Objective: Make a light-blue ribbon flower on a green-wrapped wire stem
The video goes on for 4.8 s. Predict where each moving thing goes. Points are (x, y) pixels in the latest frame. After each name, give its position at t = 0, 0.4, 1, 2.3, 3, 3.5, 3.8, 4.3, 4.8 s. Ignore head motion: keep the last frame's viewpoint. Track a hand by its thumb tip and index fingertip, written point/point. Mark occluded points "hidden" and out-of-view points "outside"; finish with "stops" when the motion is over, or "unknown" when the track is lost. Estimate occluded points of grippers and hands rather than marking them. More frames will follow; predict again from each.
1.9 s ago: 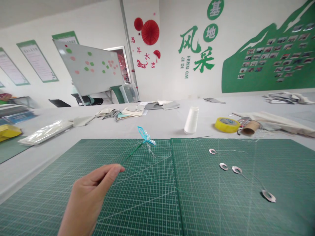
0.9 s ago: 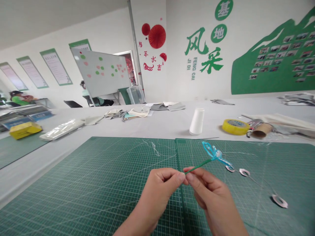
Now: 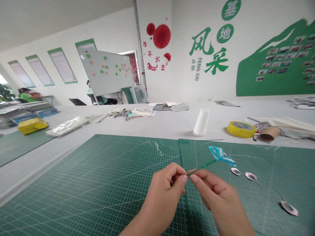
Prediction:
light-blue ribbon flower on green wire stem: (213, 162) (211, 162) (211, 160) (207, 155) (200, 152) (201, 154) (202, 154) (199, 150) (206, 152)
left hand: (185, 175)/(187, 184) (183, 175)/(185, 184) (184, 174)/(184, 184) (188, 175)/(183, 186) (184, 171)/(180, 183) (186, 173)/(182, 185) (189, 174)/(185, 184) (187, 173)/(180, 177) (183, 171)/(181, 177)
right hand: (190, 173)/(187, 178) (189, 176)/(189, 185) (189, 177)/(189, 185) (189, 179)/(188, 186) (190, 185)/(184, 196) (191, 177)/(200, 200) (189, 178)/(199, 200) (194, 177)/(208, 198) (189, 180)/(203, 199)

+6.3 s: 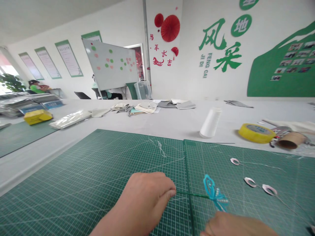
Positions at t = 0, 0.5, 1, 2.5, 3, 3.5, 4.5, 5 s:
light-blue ribbon flower on green wire stem: (206, 197) (205, 176) (214, 180) (207, 176) (208, 169) outside (208, 193) (208, 178)
left hand: (171, 191)/(170, 203) (170, 177)/(170, 191) (175, 184)/(175, 196) (172, 181)/(171, 196) (172, 177)/(172, 191) (187, 221)/outside (173, 192)/(175, 207) (175, 180)/(169, 190)

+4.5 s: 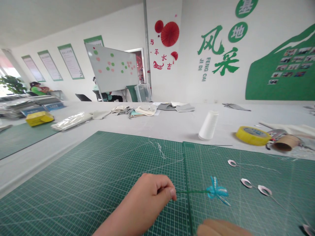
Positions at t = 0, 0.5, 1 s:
light-blue ribbon flower on green wire stem: (204, 191) (204, 177) (230, 206)
left hand: (172, 191)/(174, 204) (173, 179)/(168, 188) (181, 201)/(175, 204)

